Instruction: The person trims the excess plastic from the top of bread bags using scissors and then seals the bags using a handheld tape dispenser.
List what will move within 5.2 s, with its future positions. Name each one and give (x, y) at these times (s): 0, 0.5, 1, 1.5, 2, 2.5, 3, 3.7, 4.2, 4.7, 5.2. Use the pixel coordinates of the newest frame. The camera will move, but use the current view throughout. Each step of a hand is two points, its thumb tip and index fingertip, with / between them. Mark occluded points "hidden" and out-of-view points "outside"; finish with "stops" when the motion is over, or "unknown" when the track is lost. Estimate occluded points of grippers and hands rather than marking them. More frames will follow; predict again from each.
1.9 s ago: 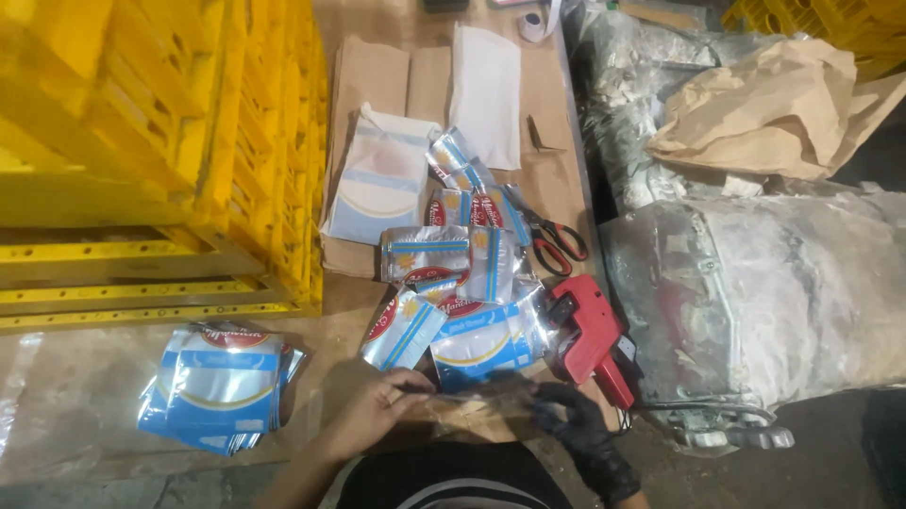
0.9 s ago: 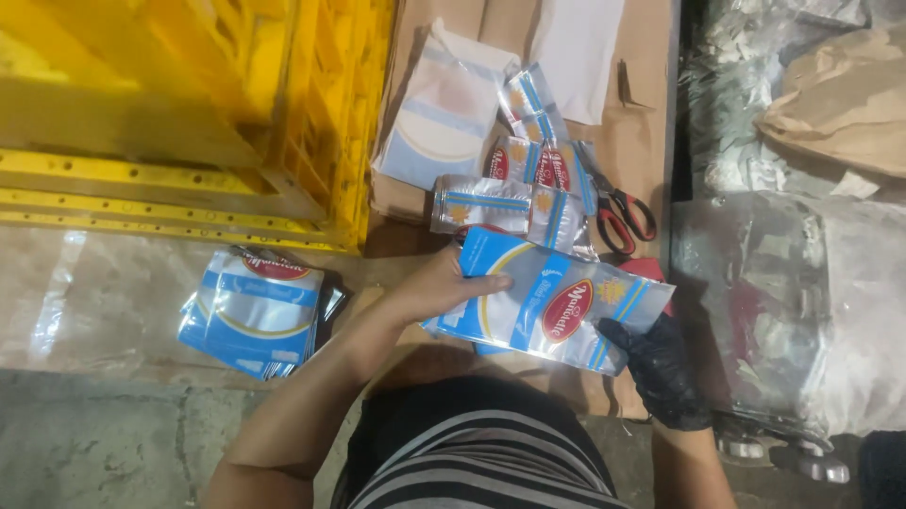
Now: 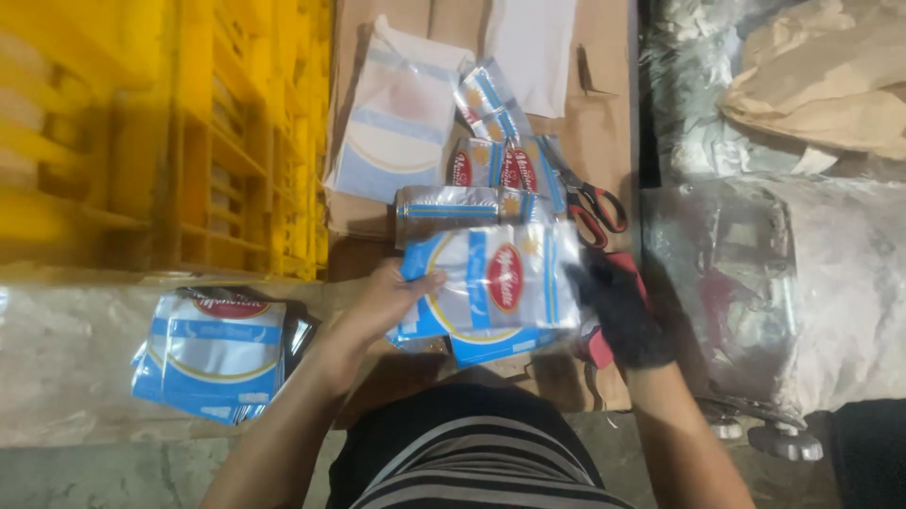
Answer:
bunch of blue and clear bread bags: (474, 283) (399, 205) (378, 171) (429, 199) (429, 201) (430, 204) (435, 216) (439, 218) (452, 230) (457, 237) (464, 247)
red and black scissors: (586, 198) (573, 196) (613, 224) (546, 259) (548, 262) (545, 260) (542, 264) (540, 260) (551, 262) stops
left hand: (441, 278)/(444, 283) (377, 221)/(371, 210) (357, 196)/(345, 179) (404, 215)/(405, 197) (404, 216)/(405, 201) (404, 222)/(404, 205) (411, 230)/(410, 218) (411, 235)/(415, 226) (427, 239)/(432, 240) (432, 252)/(434, 241) (438, 257)/(442, 250)
right hand: (570, 273)/(571, 272) (569, 215)/(579, 206) (613, 240)/(604, 232) (563, 280)/(532, 271) (567, 282)/(540, 265) (551, 274)/(528, 282) (557, 276)/(531, 283) (551, 277)/(526, 279) (548, 271)/(523, 273) (553, 270)/(527, 276) (549, 275)/(528, 279)

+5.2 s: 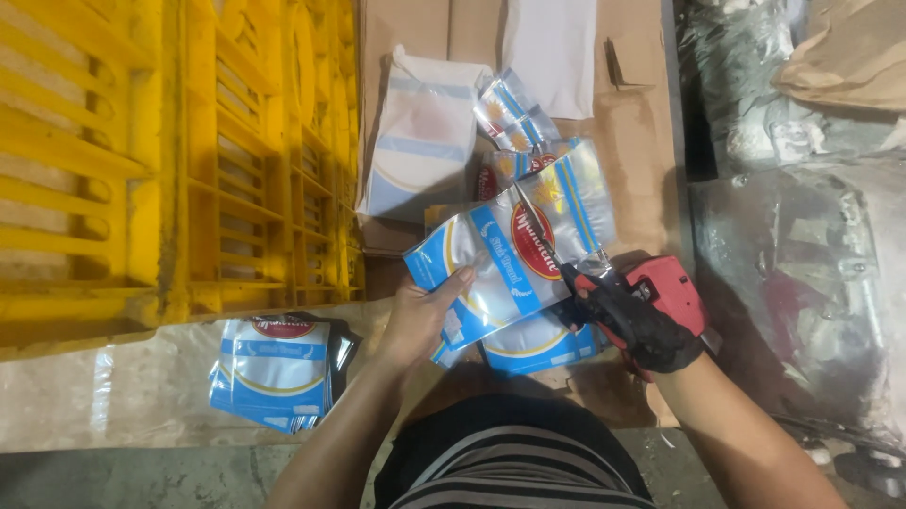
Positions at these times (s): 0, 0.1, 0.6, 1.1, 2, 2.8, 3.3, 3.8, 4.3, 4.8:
bunch of blue and clear bread bags: (491, 263) (491, 263) (490, 269) (479, 265) (482, 277) (486, 290) (479, 294) (478, 290) (522, 299) (501, 282)
red and black scissors: (575, 283) (572, 280) (572, 287) (567, 302) (566, 306) (565, 309) (563, 314) (583, 327) (593, 356) (566, 312)
left hand: (467, 275)/(470, 267) (466, 275)/(469, 267) (465, 281)/(468, 275) (454, 269)/(453, 271) (458, 283)/(467, 281) (462, 290)/(469, 290) (455, 291)/(458, 297) (455, 279)/(458, 274) (501, 291)/(502, 289) (483, 284)/(485, 275)
right hand: (578, 288)/(558, 293) (577, 286)/(557, 290) (591, 298)/(579, 291) (593, 312)/(576, 301) (572, 328)/(550, 299) (583, 331)/(540, 310) (604, 324)/(542, 313) (637, 342)/(557, 321) (603, 405)/(583, 339) (582, 329)/(550, 351)

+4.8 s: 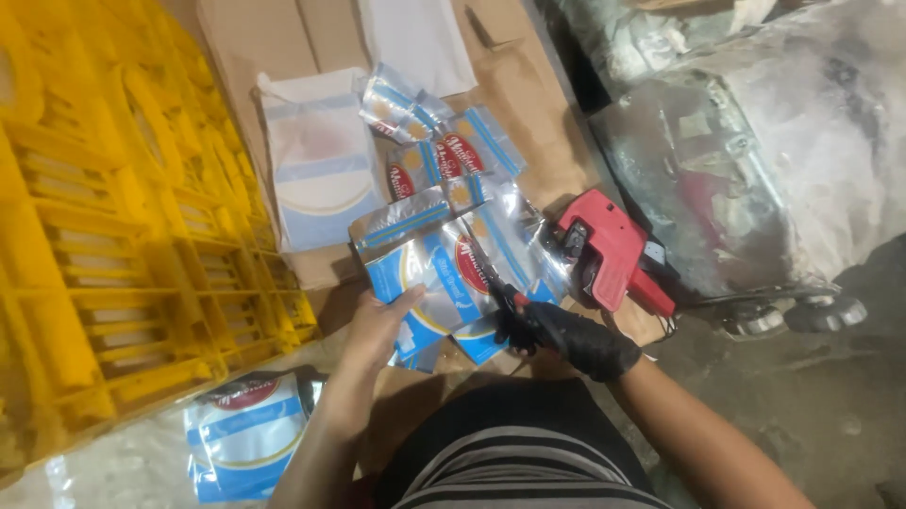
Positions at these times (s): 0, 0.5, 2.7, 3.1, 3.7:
bunch of blue and clear bread bags: (436, 283) (410, 295) (424, 324) (407, 342) (409, 361)
red and black scissors: (503, 293) (482, 292) hidden (494, 301) (507, 304)
left hand: (419, 291)/(420, 281) (400, 308)/(358, 284) (417, 287)/(429, 244) (410, 290)/(411, 239) (412, 313)/(417, 248)
right hand: (520, 305)/(500, 333) (505, 317)/(481, 325) unknown

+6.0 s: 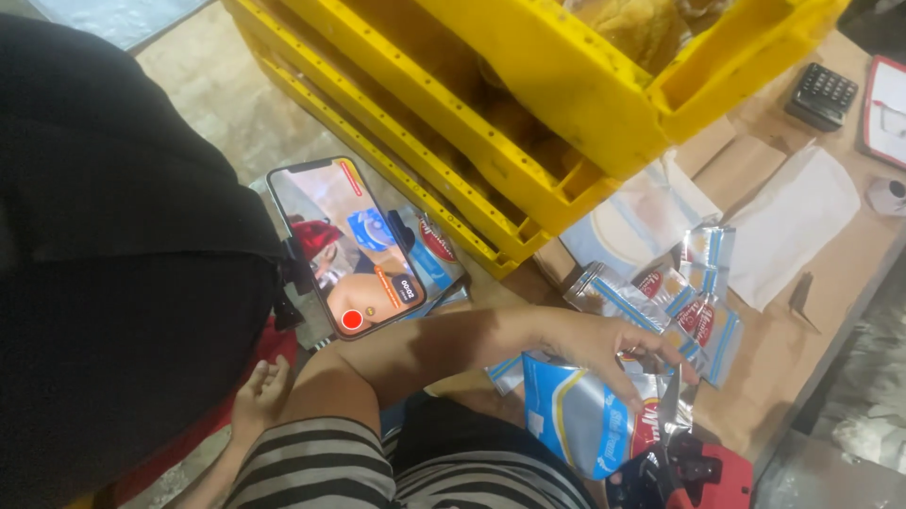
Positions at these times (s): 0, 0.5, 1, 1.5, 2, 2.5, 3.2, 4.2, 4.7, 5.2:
bunch of blue and clear bread bags: (592, 413) (594, 415) (599, 420) (589, 414) (606, 365) (612, 358) (443, 271) (450, 269) stops
red and black scissors: hidden hidden (681, 465) (657, 454) (770, 441) (769, 417) (797, 402) stops
bunch of silver and blue bag offcuts: hidden hidden hidden hidden (656, 306) (664, 305) (646, 293) (629, 313) (596, 322) (695, 295)
left hand: (631, 414)/(692, 381) (638, 410)/(677, 382) (644, 418)/(689, 396) (640, 412)/(691, 387) (612, 336)/(638, 290) (603, 339)/(606, 289) (442, 228)/(428, 187) (600, 308)/(593, 261) (583, 330)/(576, 295) (608, 333)/(612, 283)

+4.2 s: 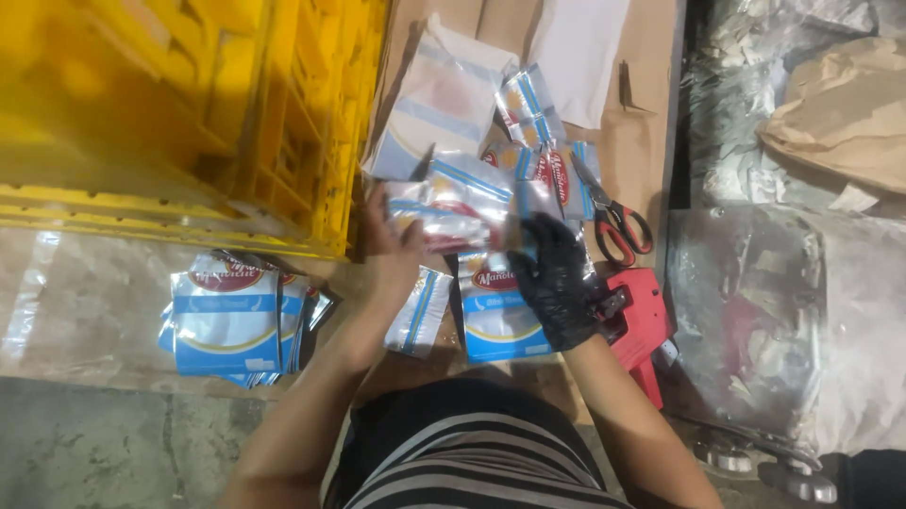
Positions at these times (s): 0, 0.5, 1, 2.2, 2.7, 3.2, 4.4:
red handheld label dispenser: (634, 317) (634, 317) (634, 317) (634, 317) (686, 296) (667, 308) (679, 356)
stack of blue and clear bread bags: (505, 307) (505, 307) (505, 307) (537, 279) (531, 275) (527, 273) (532, 251)
bunch of silver and blue bag offcuts: (450, 212) (432, 237) (495, 154) stops
left hand: (420, 227)/(382, 186) (422, 255)/(397, 225) (443, 244)/(417, 193) (510, 328)/(529, 274) (509, 326)/(527, 276) (517, 317)/(535, 275) (533, 314)/(539, 272)
right hand: (511, 255)/(524, 221) (514, 239)/(528, 201) (597, 212)/(603, 184) (589, 314)/(589, 294) (653, 322)/(659, 314) (626, 339)/(649, 329) (608, 418)/(624, 379)

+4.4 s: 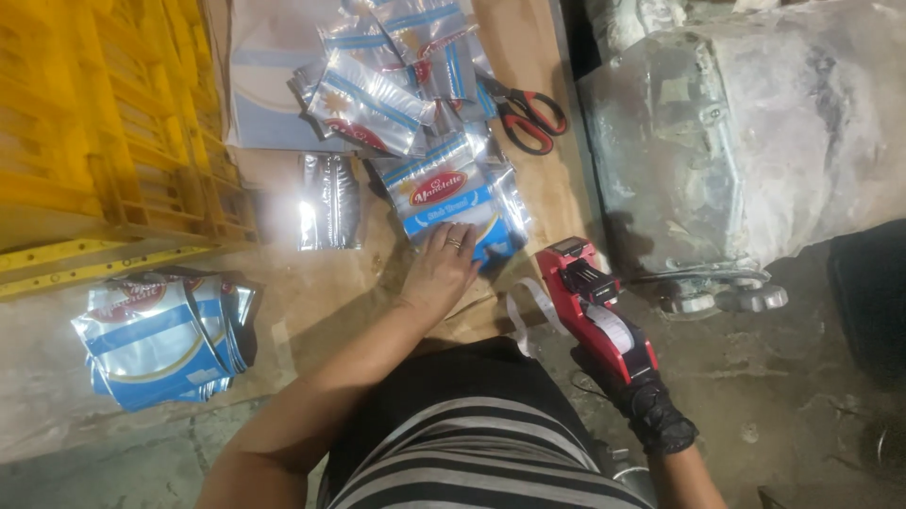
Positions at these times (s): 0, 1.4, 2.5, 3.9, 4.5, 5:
red handheld label dispenser: (587, 300) (590, 321) (565, 304) (542, 313) (601, 321) (557, 306)
stack of blue and clear bread bags: (453, 209) (461, 212) (459, 213) (468, 218) stops
left hand: (479, 270)/(472, 227) (487, 275)/(472, 231) (469, 248)/(478, 214) (464, 243)/(483, 226) (480, 272)/(476, 240) (478, 230)/(479, 206)
right hand: (578, 350)/(585, 308) (574, 363)/(579, 324) (554, 343)/(563, 299) (544, 356)/(552, 326) (564, 357)/(574, 322) (541, 339)/(542, 302)

